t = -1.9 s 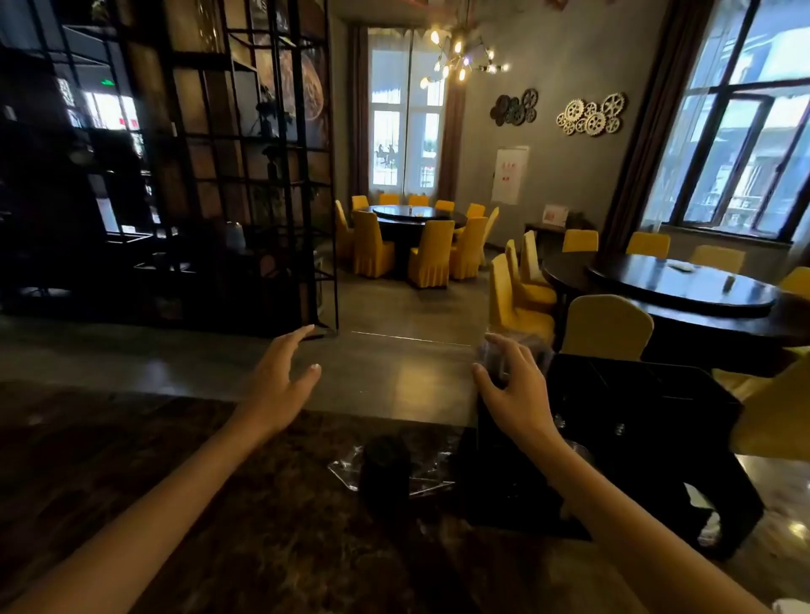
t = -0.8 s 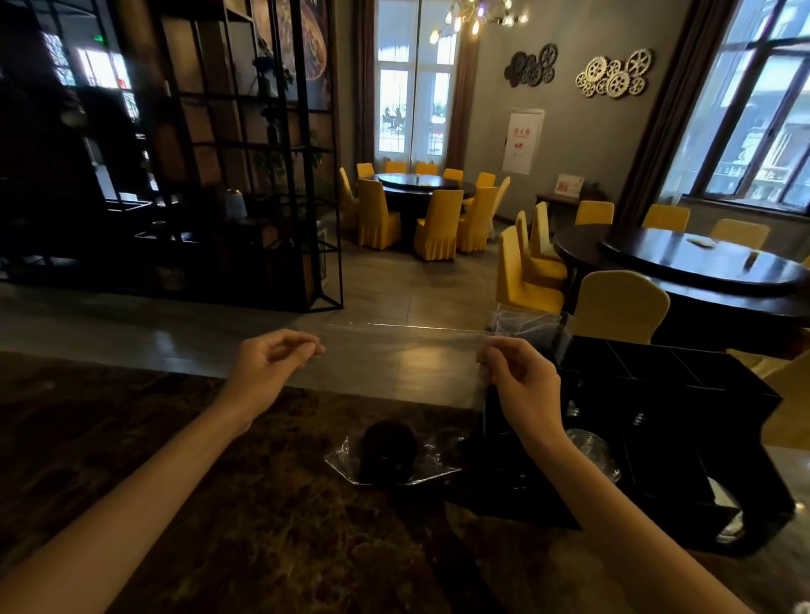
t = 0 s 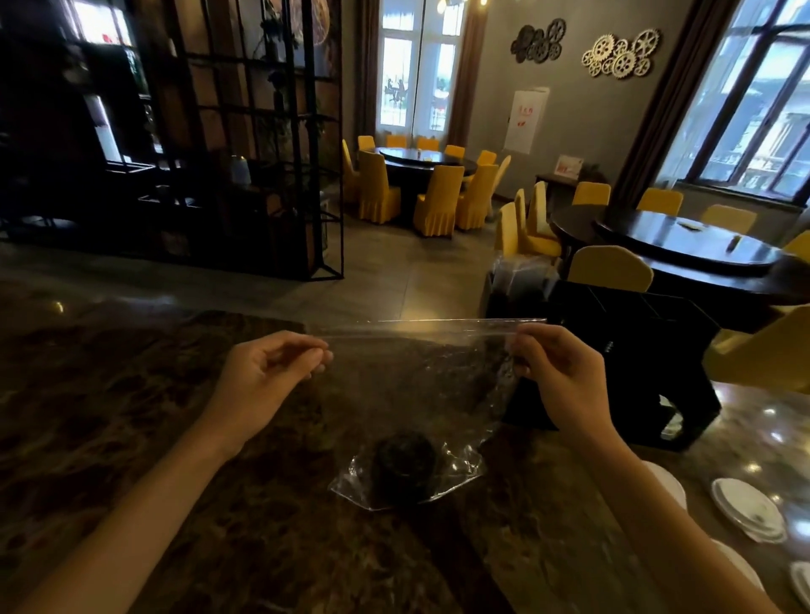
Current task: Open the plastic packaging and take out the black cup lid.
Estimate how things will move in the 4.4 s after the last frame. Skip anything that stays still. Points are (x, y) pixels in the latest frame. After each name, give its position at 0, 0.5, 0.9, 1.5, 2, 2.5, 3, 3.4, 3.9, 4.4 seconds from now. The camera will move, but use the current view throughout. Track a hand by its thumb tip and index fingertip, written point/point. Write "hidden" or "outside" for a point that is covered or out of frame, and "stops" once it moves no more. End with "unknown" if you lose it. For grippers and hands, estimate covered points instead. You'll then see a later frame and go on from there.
clear plastic zip bag: (415, 399) (414, 476) (411, 487) (400, 490) (412, 499) (400, 500) (399, 502) (406, 501) (399, 495) (374, 502)
left hand: (319, 354)/(328, 345) (295, 440)/(306, 427) (306, 455)/(315, 442) (314, 455)/(320, 439) (309, 486)/(329, 460) (304, 491)/(322, 463) (324, 479)/(332, 443) (318, 488)/(332, 458) (328, 478)/(340, 448) (314, 476)/(328, 454)
right hand: (521, 341)/(516, 330) (542, 411)/(535, 396) (544, 429)/(548, 408) (346, 492)/(352, 455) (322, 496)/(334, 458) (334, 495)/(337, 459) (342, 489)/(345, 464) (353, 468)/(360, 466) (361, 463)/(372, 455) (378, 446)/(382, 439)

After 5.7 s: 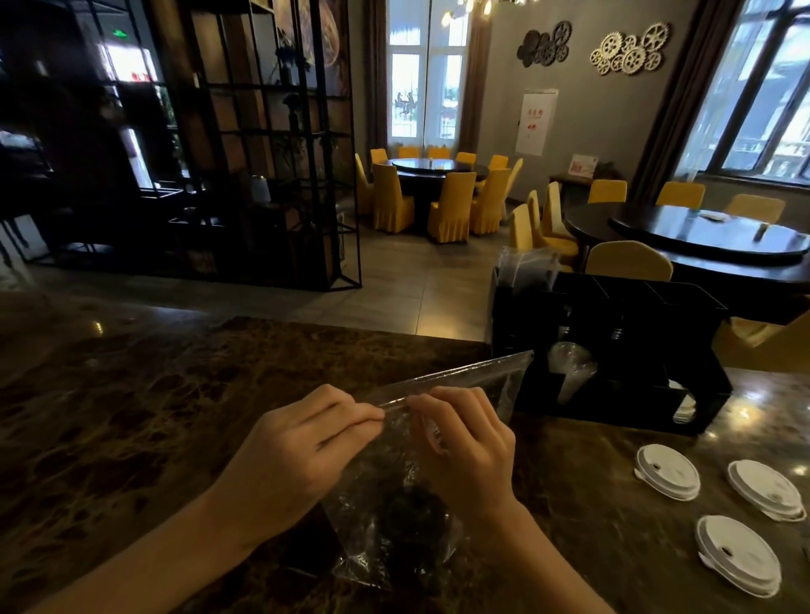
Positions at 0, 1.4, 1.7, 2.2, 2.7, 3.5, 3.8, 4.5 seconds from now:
clear plastic zip bag: (399, 462) (432, 455) (441, 456) (455, 456) (467, 450) (456, 451) (460, 432) (485, 410)
left hand: (369, 436)/(380, 422) (429, 418)/(429, 416) (447, 430)/(455, 417) (462, 418)/(453, 414) (482, 402)/(478, 402) (468, 382)/(469, 373) (409, 372)/(414, 350) (423, 347)/(434, 330)
right hand: (411, 403)/(417, 398) (450, 391)/(449, 390) (456, 392)/(458, 389) (477, 389)/(482, 383) (487, 387)/(496, 380) (529, 364)/(527, 356) (560, 345)/(554, 337) (561, 331)/(562, 306)

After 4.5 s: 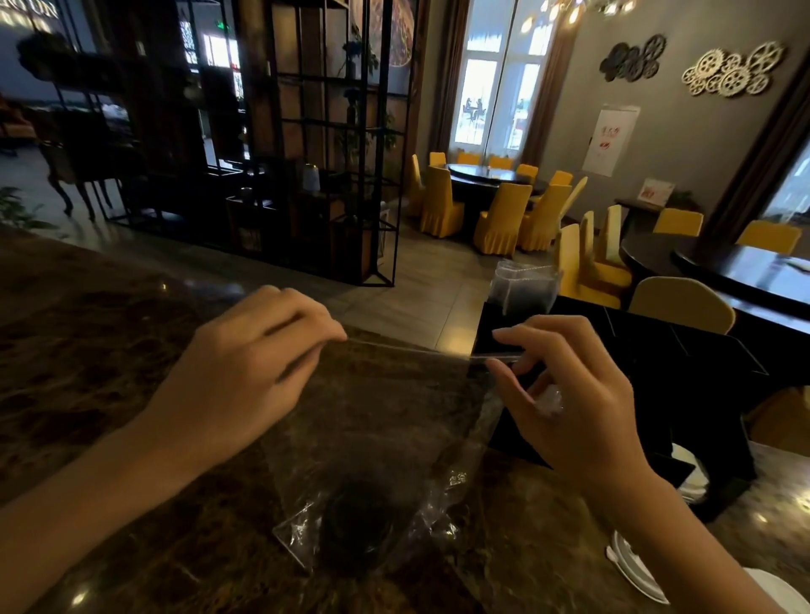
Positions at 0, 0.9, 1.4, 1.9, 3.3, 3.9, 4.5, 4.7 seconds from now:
clear plastic zip bag: (373, 443) (373, 455) (370, 496) (362, 510) (347, 491) (330, 500) (335, 510) (336, 515)
left hand: (316, 354)/(335, 336) (365, 398)/(382, 392) (341, 491)/(362, 427) (349, 505)/(374, 445) (335, 477)/(325, 453) (304, 506)/(321, 437) (313, 511)/(327, 441) (318, 520)/(327, 444)
right hand: (497, 364)/(503, 333) (422, 406)/(391, 376) (414, 488)/(379, 415) (402, 520)/(354, 422) (382, 505)/(327, 428) (344, 518)/(320, 427) (345, 519)/(337, 434) (345, 520)/(338, 441)

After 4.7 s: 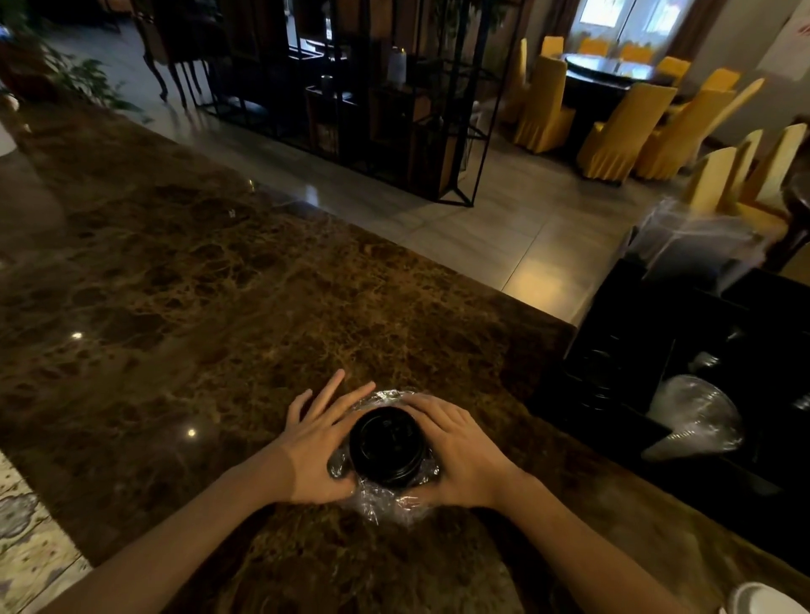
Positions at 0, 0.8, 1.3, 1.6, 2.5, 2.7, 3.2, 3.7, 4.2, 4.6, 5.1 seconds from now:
clear plastic zip bag: (383, 484) (408, 468) (432, 434) (432, 439) (428, 447) (426, 449) (425, 448) (416, 447) (408, 443) (406, 431) (361, 392)
stack of black cup lids: (386, 446) (386, 446) (387, 439) (392, 442) (414, 447) (421, 452) (427, 458) (425, 452) (437, 439) (446, 422) (508, 402)
left hand: (363, 482)/(382, 400) (365, 476)/(381, 408) (364, 473)/(376, 405) (363, 482)/(375, 407) (384, 453)/(404, 407) (386, 456)/(409, 413) (374, 448)/(416, 413) (361, 446)/(407, 403) (365, 436)/(392, 388) (380, 424)/(394, 382) (448, 386)/(471, 366)
right hand: (392, 495)/(394, 399) (427, 461)/(422, 381) (356, 449)/(402, 399) (360, 463)/(408, 405) (383, 462)/(442, 426) (387, 461)/(452, 431) (379, 462)/(452, 426) (375, 470)/(449, 419) (396, 459)/(458, 413) (407, 452)/(475, 396) (450, 465)/(555, 372)

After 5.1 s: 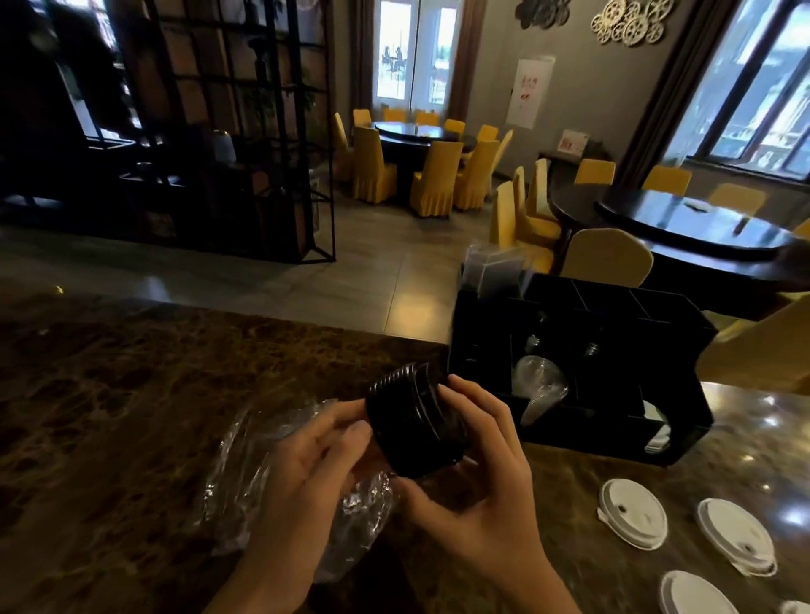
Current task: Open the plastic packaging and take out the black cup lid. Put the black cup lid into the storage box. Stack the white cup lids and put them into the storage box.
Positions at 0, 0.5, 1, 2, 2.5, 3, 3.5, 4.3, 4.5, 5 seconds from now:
stack of black cup lids: (416, 419) (502, 338) (499, 327) (473, 370) stops
white cup lid: (696, 596) (696, 596) (696, 596) (696, 596) (696, 596) (696, 596) (696, 596) (722, 587) (696, 539) (639, 505)
left hand: (373, 422)/(384, 403) (477, 358)/(479, 333) (479, 347)/(488, 333) (460, 386)/(464, 378) (472, 398)/(477, 382) (553, 456)/(550, 429) (651, 578)/(665, 543) (688, 589)/(697, 531) (670, 545)/(674, 482) (613, 506)/(616, 450)
right hand: (392, 482)/(437, 386) (501, 389)/(532, 325) (502, 365)/(507, 320) (480, 396)/(477, 357) (488, 395)/(482, 354) (587, 434)/(584, 393) (716, 582)/(729, 539) (712, 605)/(760, 565) (683, 553)/(732, 513) (627, 509)/(668, 475)

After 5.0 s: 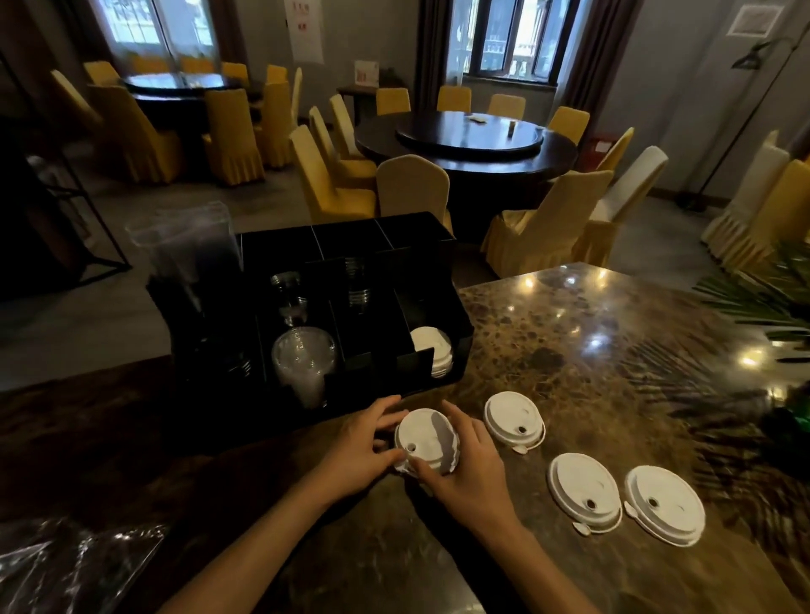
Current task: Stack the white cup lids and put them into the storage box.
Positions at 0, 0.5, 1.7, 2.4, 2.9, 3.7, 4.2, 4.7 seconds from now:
white cup lid: (427, 441) (426, 440) (522, 409) (516, 411) (556, 427) (592, 477) (595, 480) (711, 456)
white cup lid: (424, 449) (426, 449) (517, 419) (513, 421) (551, 437) (585, 486) (587, 488) (697, 463)
white cup lid: (514, 419) (514, 419) (514, 419) (512, 428) (550, 444) (584, 494) (585, 495) (693, 469)
white cup lid: (585, 491) (585, 491) (585, 491) (585, 491) (585, 491) (585, 491) (591, 502) (704, 480)
left hand: (406, 453)/(400, 394) (415, 458)/(405, 395) (523, 437)/(495, 388) (517, 435)/(497, 391) (546, 453)/(530, 400) (581, 501)/(568, 443) (581, 505)/(571, 448) (677, 466)/(681, 419)
right hand: (409, 457)/(444, 400) (409, 460)/(439, 419) (527, 438)/(529, 365) (528, 437)/(519, 381) (561, 457)/(560, 393) (601, 514)/(596, 443) (602, 515)/(597, 436) (717, 492)/(742, 426)

